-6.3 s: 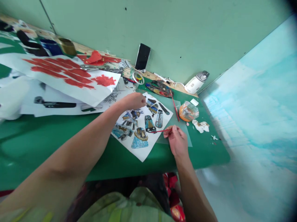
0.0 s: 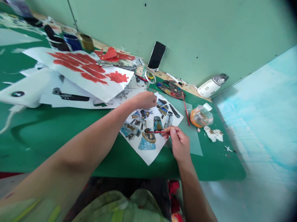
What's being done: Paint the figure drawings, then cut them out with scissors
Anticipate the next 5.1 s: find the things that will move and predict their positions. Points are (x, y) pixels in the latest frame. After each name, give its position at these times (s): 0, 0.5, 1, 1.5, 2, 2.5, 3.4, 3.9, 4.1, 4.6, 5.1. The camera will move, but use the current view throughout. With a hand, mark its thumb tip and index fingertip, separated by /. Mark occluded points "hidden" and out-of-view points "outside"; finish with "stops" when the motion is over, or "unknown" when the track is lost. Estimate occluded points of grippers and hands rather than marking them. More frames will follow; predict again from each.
red paintbrush: (160, 132) (160, 132) (160, 133) (162, 133) (164, 132) (166, 133) stops
right hand: (172, 129)/(164, 132) (171, 129)/(164, 131) (171, 130)/(164, 133) (172, 131)/(164, 133) (177, 130)/(170, 132) (178, 131)/(170, 134) (178, 132)/(170, 135) (178, 132)/(170, 135) (177, 131)/(169, 134) (178, 132)/(170, 135) (179, 133)/(171, 136)

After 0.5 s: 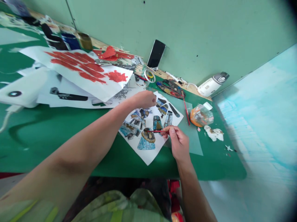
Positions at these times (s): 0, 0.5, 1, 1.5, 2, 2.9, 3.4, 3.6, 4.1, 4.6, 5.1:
red paintbrush: (159, 131) (159, 133) (161, 133) (163, 132) (165, 132) (165, 133) (166, 132) (165, 131) (165, 132) (166, 133) (168, 133)
right hand: (171, 128)/(163, 131) (171, 130)/(163, 132) (172, 130)/(164, 133) (177, 129)/(169, 132) (178, 130)/(170, 133) (178, 132)/(170, 134) (178, 131)/(170, 134) (177, 130)/(169, 133) (177, 131)/(169, 134) (179, 132)/(171, 136) (182, 132)/(173, 136)

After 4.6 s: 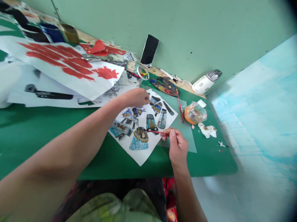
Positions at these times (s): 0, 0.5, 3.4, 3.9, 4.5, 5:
red paintbrush: (159, 132) (161, 132) (217, 119) (200, 111) stops
left hand: (148, 102)/(146, 105) (149, 102)/(146, 105) (147, 99)/(144, 102) (145, 92)/(144, 96) (144, 94)/(141, 99) (144, 95)/(141, 99)
right hand: (172, 131)/(164, 135) (175, 131)/(167, 135) (244, 115)/(228, 121) (207, 104)/(204, 107) (203, 106)/(202, 115) (201, 107)/(202, 117)

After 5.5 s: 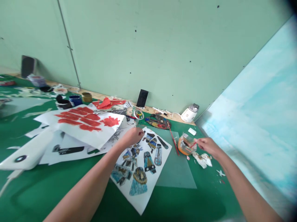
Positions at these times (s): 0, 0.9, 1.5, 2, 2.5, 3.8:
red paintbrush: (193, 144) (206, 132) (167, 123) (164, 124) stops
left hand: (142, 134)/(140, 139) (143, 133)/(142, 137) (145, 135)/(145, 138) (145, 139)/(145, 141) stops
right hand: (192, 139)/(196, 149) (212, 128)/(210, 133) (173, 122)/(169, 125) (168, 120)/(165, 124) stops

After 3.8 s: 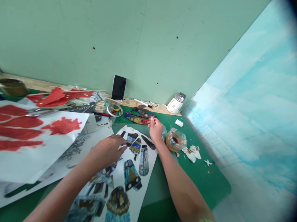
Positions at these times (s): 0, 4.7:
red paintbrush: (148, 120) (149, 178)
right hand: (152, 117)/(149, 122) (155, 164)/(153, 174)

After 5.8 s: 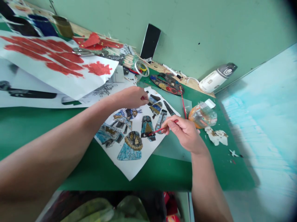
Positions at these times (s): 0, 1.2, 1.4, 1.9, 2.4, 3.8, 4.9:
right hand: (168, 122)/(164, 130) (170, 121)/(166, 129) (166, 122)/(164, 130) (167, 121)/(164, 130) (169, 120)/(166, 129) (174, 119)/(172, 128) (174, 117)/(171, 126)

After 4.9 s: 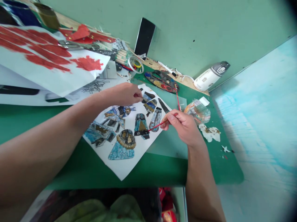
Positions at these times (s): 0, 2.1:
red paintbrush: (160, 124) (189, 96)
thin wooden stick: (150, 101) (140, 80)
left hand: (140, 100)/(139, 101) (135, 81)/(134, 86)
right hand: (167, 115)/(165, 123) (206, 99)/(197, 101)

